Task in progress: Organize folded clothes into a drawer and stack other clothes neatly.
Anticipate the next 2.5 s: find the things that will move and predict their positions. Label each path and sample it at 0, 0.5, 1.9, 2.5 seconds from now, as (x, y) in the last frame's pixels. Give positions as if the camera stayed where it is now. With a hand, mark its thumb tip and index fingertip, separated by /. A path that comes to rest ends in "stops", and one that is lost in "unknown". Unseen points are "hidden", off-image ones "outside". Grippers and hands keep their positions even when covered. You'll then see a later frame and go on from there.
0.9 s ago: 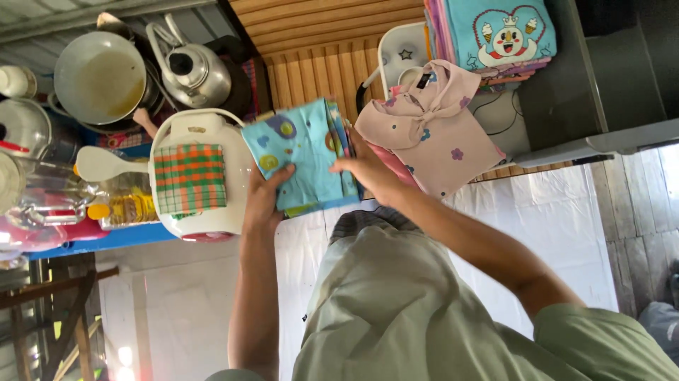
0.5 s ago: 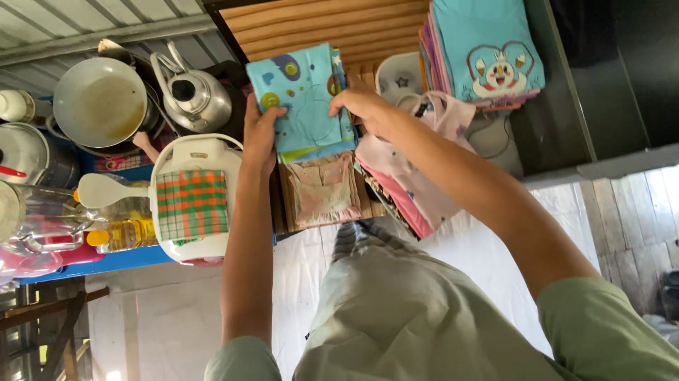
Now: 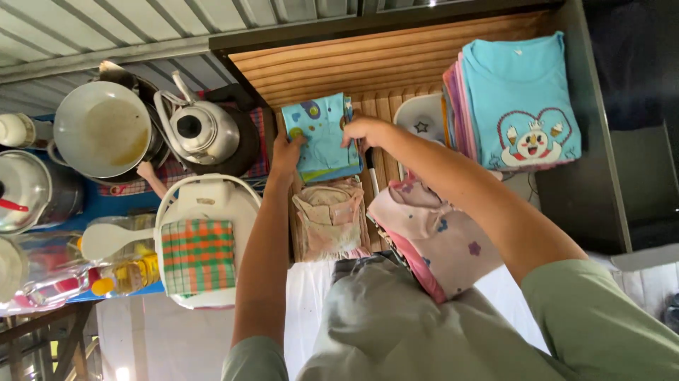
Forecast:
stack of folded blue patterned clothes: (321, 138) (316, 135) (338, 146) (338, 146)
stack of folded shirts with turquoise cartoon top: (515, 104) (515, 104) (515, 104) (496, 107)
left hand: (303, 139)/(299, 120) (298, 133)/(296, 124) (449, 99)/(438, 103) (456, 81)/(455, 115)
right hand: (342, 145)/(339, 138) (334, 144)/(334, 135) (561, 180)/(543, 176) (537, 157)/(514, 160)

